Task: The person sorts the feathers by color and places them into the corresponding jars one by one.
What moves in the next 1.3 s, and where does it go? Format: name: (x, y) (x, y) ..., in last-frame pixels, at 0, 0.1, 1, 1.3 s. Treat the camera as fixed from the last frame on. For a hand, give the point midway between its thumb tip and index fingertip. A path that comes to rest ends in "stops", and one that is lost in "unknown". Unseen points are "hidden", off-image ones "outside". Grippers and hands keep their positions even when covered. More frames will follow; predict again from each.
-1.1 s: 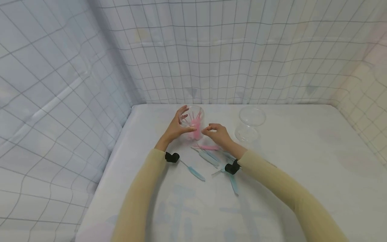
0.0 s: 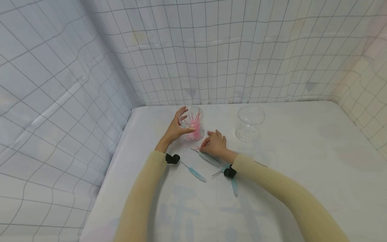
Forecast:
pink feather: (206, 147) (206, 147) (209, 124) (203, 108)
right hand: (195, 149) (195, 149) (195, 115) (195, 96)

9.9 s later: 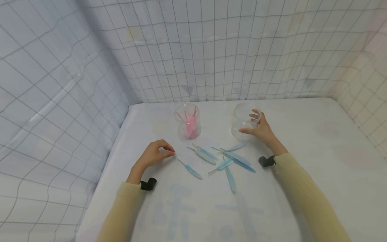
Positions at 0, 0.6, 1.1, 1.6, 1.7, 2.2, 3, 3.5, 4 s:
light blue feather: (192, 171) (192, 171) (195, 165) (206, 145) (213, 134) (244, 111) (244, 125) stops
left hand: (168, 152) (173, 161) (174, 161) (182, 143) (188, 132) (220, 97) (222, 113) (195, 140) (187, 150)

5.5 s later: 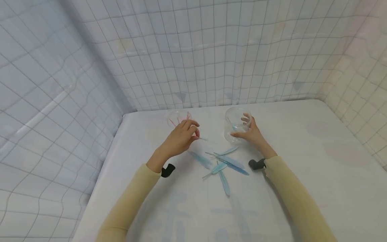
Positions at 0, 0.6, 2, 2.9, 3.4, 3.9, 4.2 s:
pale blue feather: (210, 142) (234, 116) (234, 127) (234, 127) (234, 127) (234, 127) hidden
light blue feather: (202, 159) (202, 159) (202, 159) (202, 157) (202, 156) (208, 147) (222, 129)
left hand: (191, 136) (217, 100) (187, 141) (183, 149) (184, 148) (186, 141) (201, 123)

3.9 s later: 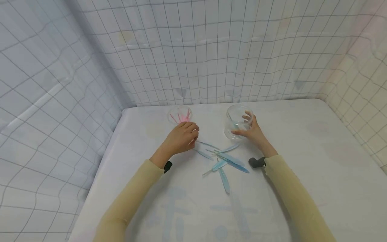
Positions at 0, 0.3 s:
light blue feather: (209, 145) (225, 127)
left hand: (187, 139) (203, 121)

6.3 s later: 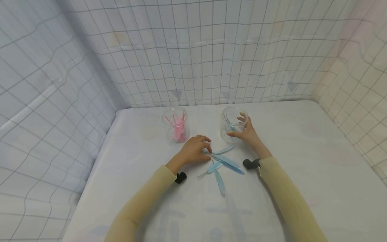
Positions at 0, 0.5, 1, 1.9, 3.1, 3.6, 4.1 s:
pale blue slender feather: (224, 150) (225, 154) (221, 133) (226, 111) (230, 124) hidden hidden
left hand: (204, 156) (202, 151) (203, 128) (213, 99) (202, 143) (195, 173) (193, 168)

